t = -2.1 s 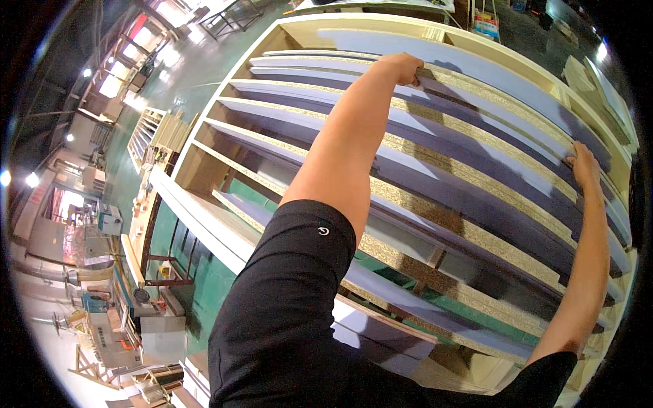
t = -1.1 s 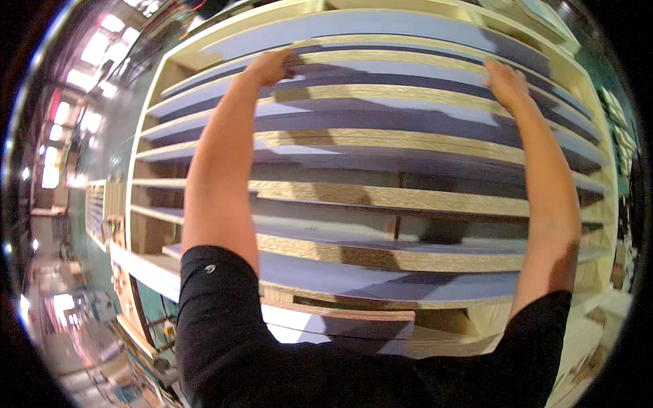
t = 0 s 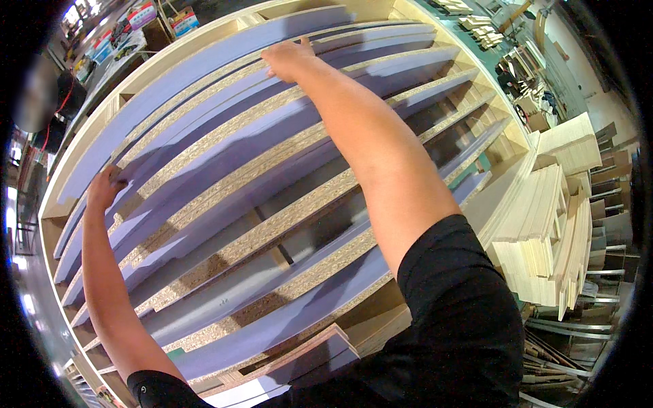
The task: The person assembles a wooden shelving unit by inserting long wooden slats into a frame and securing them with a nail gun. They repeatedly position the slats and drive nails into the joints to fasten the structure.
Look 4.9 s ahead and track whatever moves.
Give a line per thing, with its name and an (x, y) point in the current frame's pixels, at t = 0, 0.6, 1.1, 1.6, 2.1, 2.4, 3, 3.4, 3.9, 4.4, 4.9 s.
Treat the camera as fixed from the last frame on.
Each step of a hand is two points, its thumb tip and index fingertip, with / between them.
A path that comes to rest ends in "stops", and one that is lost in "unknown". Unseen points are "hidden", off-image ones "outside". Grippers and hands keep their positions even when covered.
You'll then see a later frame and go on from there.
lavender-faced chipboard slat bundle: (191, 103) (191, 103) (189, 101) (187, 108) (199, 96) (203, 97) (198, 97) (192, 106) (198, 101) (189, 106) (149, 129)
left hand: (123, 186)/(114, 170) (123, 185)/(116, 168) (118, 190)/(110, 170) (123, 185)/(117, 169) (135, 168)/(131, 149) (136, 174)/(132, 156) (134, 172)/(130, 150) (131, 177)/(129, 158) (132, 173)/(129, 156) (129, 176)/(127, 158) (244, 399)/(236, 379)
right hand: (271, 70)/(268, 61) (271, 70)/(269, 60) (277, 76)/(270, 59) (277, 75)/(271, 54) (308, 55)/(294, 36) (310, 58)/(292, 41) (303, 62)/(290, 40) (295, 66)/(285, 43) (293, 67)/(281, 44) (263, 85)/(233, 60) (317, 392)/(282, 381)

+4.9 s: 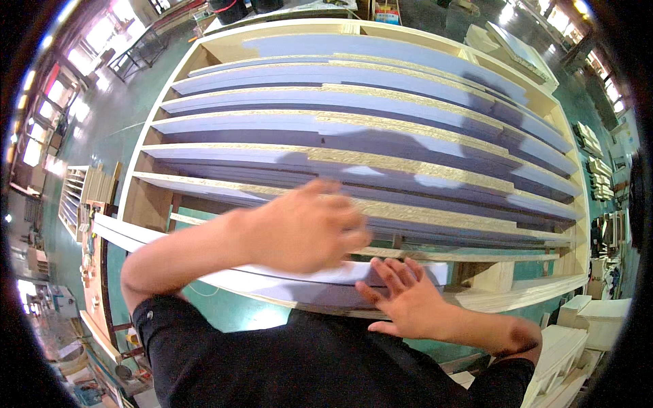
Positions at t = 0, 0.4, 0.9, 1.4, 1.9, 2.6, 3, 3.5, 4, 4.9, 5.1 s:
lavender-faced chipboard slat bundle: (311, 277) (244, 262) (243, 268) (239, 269) (248, 268) (244, 265) (244, 264) (250, 263) (242, 265) (150, 243) (148, 241)
pair of long white-faced slats: (291, 294) (215, 280) (213, 283) (210, 285) (218, 285) (219, 284) (224, 284) (301, 214) stops
left hand: (339, 267)/(361, 239) (215, 279)/(223, 241) (210, 271)/(219, 245) (212, 264)/(209, 246) (209, 263)/(201, 242) (207, 261)/(203, 241) (208, 260)/(203, 240) (206, 259)/(200, 240) (199, 259)/(201, 241) (135, 246)/(130, 220) (132, 244)/(128, 221)
right hand: (373, 322)/(364, 286) (371, 305)/(368, 271) (374, 297)/(375, 273) (373, 287)/(376, 266) (386, 290)/(402, 271) (368, 287)/(388, 272) (350, 286)/(373, 269) (354, 284)/(365, 262) (337, 289)/(334, 266) (247, 276)/(249, 259) (243, 278)/(254, 258)

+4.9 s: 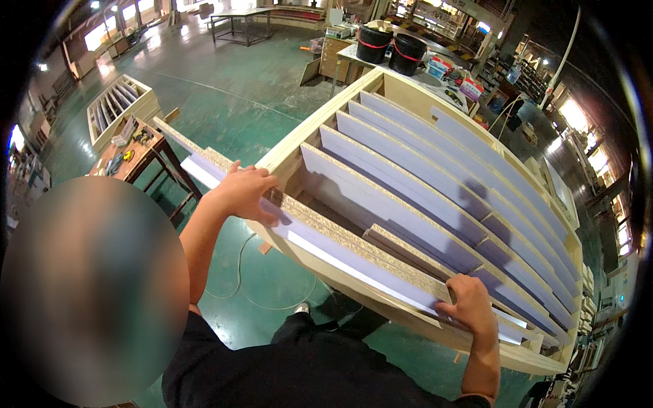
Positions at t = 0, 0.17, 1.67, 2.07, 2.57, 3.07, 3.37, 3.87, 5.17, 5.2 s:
lavender-faced chipboard slat bundle: (342, 240) (337, 237) (192, 170) (165, 117) (190, 89) (214, 80) (242, 61) (307, 45) (471, 86) (474, 89)
left hand: (271, 225)/(279, 189) (259, 218)/(270, 188) (156, 165)/(152, 147) (136, 139)/(134, 129) (159, 109)/(162, 102) (184, 93)/(188, 85) (221, 68)/(227, 63) (301, 70)/(310, 69) (490, 113)/(499, 113) (494, 115)/(503, 115)
right hand: (436, 307)/(453, 293) (432, 309)/(453, 293) (317, 229)/(320, 206) (234, 108)/(231, 87) (236, 80)/(233, 67) (237, 73)/(240, 64) (260, 59)/(265, 51) (306, 14)/(312, 8) (420, 48)/(427, 42) (423, 52)/(430, 45)

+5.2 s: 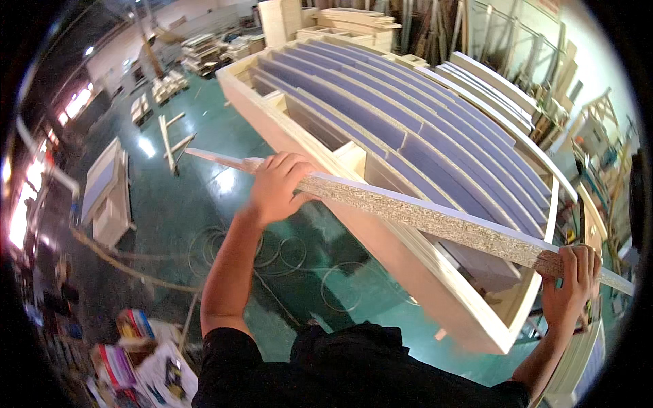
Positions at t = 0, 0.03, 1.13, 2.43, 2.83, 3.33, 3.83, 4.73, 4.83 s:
lavender-faced chipboard slat bundle: (418, 213) (410, 207) (348, 108) (348, 122) (350, 123) (351, 126) (366, 137) stops
left hand: (316, 197)/(312, 169) (311, 187)/(309, 160) (312, 95)/(319, 86) (294, 99)/(303, 91) stops
right hand: (553, 269)/(567, 250) (544, 266)/(559, 248) (411, 153)/(420, 144) (368, 148)/(390, 148) (391, 168)/(406, 157) (388, 162)/(397, 153) (437, 194)/(438, 188) (441, 201)/(442, 193) (439, 200)/(442, 191)

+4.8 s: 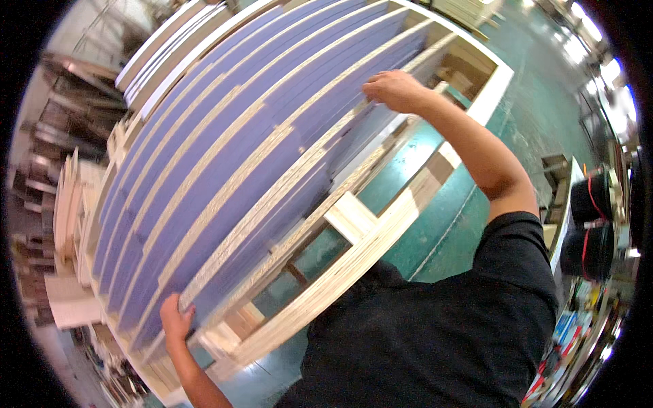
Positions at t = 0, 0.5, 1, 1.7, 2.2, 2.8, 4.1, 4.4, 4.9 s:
lavender-faced chipboard slat bundle: (276, 194) (249, 231) (249, 212) (251, 209) (241, 208) (240, 210) (446, 40) stops
left hand: (192, 313)/(179, 299) (199, 307)/(186, 294) (203, 295)/(191, 286) (203, 295)/(193, 286) (194, 293)/(187, 278) (195, 295)/(188, 282) (532, 146)/(536, 163) (551, 150)/(549, 147) (463, 84)/(459, 88)
right hand: (379, 100)/(366, 95) (334, 157)/(316, 138) (343, 142)/(326, 128) (349, 138)/(327, 125) (326, 152)/(319, 135) (326, 161)/(322, 139) (524, 163)/(518, 161) (551, 151)/(539, 146) (519, 62)/(514, 64)

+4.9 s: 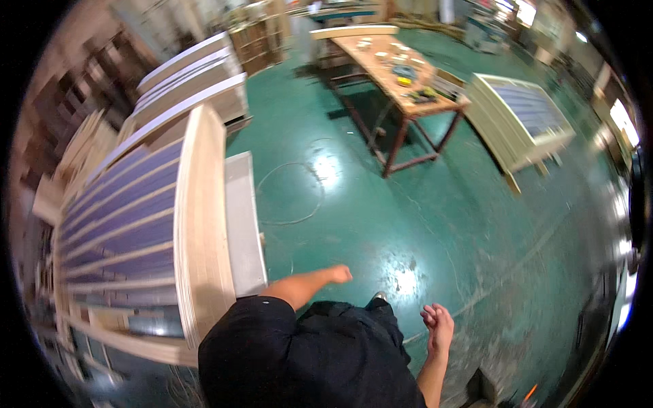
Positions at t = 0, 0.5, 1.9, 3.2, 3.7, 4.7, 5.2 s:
pair of long white-faced slats: (158, 120) (158, 120) (215, 52) (188, 65) (184, 76) hidden hidden
left hand: (356, 280)/(352, 280) (311, 195)/(316, 197) (263, 61)/(260, 62) (219, 90)/(221, 92) (257, 113)/(260, 116) (325, 90)/(326, 94) (365, 101)/(363, 115)
right hand: (441, 311)/(436, 306) (282, 116)/(271, 97) (309, 75)/(298, 62) (223, 64)/(217, 60) (219, 73)/(214, 69) (267, 138)/(263, 140) (370, 103)/(374, 114)

